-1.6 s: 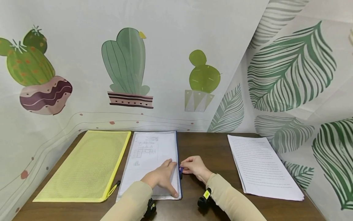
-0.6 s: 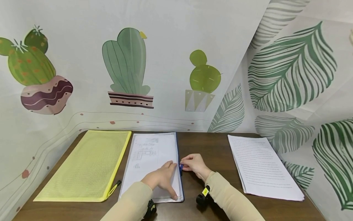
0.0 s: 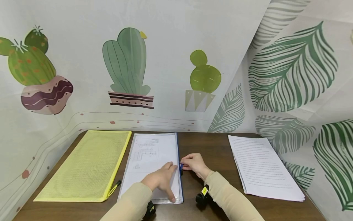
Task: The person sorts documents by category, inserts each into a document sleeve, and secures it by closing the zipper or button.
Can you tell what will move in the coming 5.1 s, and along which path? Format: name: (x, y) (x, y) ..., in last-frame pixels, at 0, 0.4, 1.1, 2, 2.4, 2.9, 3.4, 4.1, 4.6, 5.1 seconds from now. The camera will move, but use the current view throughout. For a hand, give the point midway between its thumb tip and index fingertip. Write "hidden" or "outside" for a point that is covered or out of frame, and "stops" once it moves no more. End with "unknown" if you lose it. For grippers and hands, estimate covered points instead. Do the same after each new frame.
right hand: (181, 162) (182, 161) (181, 159) (180, 156) (180, 156) (180, 154) (180, 153) (181, 152) (182, 151) (182, 148)

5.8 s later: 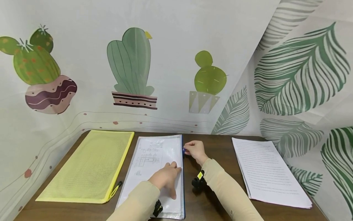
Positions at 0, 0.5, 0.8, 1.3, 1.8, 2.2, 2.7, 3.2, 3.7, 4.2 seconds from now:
right hand: (185, 146) (185, 143) (184, 141) (184, 138) (185, 135) (185, 133) (184, 133) (186, 140) (187, 146) (191, 150)

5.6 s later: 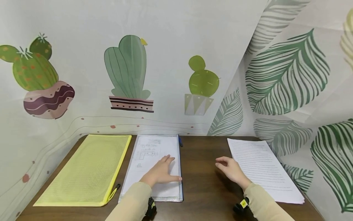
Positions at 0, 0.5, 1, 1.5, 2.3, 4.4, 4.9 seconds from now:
left hand: (178, 169) (168, 166) (158, 164) (148, 162) (133, 161) (115, 172) (115, 172)
right hand: (217, 162) (223, 161) (229, 160) (236, 161) (254, 163) (277, 178) (276, 181)

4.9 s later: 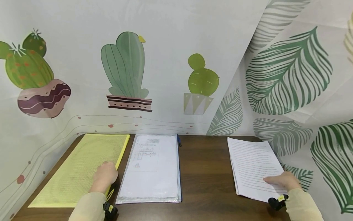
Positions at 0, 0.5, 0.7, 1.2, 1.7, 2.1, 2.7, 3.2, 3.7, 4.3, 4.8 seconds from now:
yellow mesh document sleeve: (85, 169) (85, 169) (85, 168) (85, 169) (85, 169) (86, 168) (90, 167) (95, 166) (100, 166) (104, 167) (106, 167)
stack of printed white papers: (256, 168) (255, 167) (254, 167) (253, 167) (251, 166) (248, 164) (245, 163) (243, 164) (238, 163) (233, 163) (228, 163)
left hand: (112, 173) (112, 173) (112, 173) (112, 173) (110, 171) (109, 170) (110, 167) (115, 165) (119, 165) (124, 163) (126, 162)

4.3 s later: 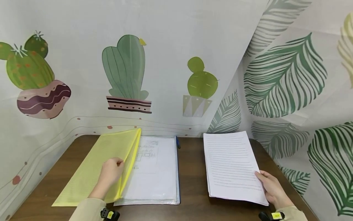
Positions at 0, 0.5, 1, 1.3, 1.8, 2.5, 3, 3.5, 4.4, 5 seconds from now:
yellow mesh document sleeve: (103, 168) (105, 168) (110, 168) (112, 167) (115, 168) (117, 168) stops
stack of printed white papers: (232, 165) (226, 165) (221, 164) (217, 164) (211, 163) (202, 164) (198, 163) (193, 164) (183, 165) (178, 163)
left hand: (123, 164) (125, 163) (130, 163) (132, 163) (135, 163) (138, 163) (139, 164) (140, 164) (141, 164) (142, 165)
right hand: (254, 173) (249, 172) (244, 171) (240, 170) (234, 169) (225, 168) (219, 167) (214, 166) (205, 165) (200, 163)

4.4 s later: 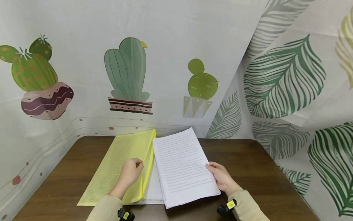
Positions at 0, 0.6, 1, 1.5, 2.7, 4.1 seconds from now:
stack of printed white papers: (184, 165) (179, 163) (174, 162) (171, 161) (168, 161) (165, 160)
left hand: (142, 165) (143, 166) (144, 166) (145, 167) (145, 168) (148, 172)
right hand: (205, 165) (200, 163) (197, 162) (193, 162) (190, 160) (187, 160)

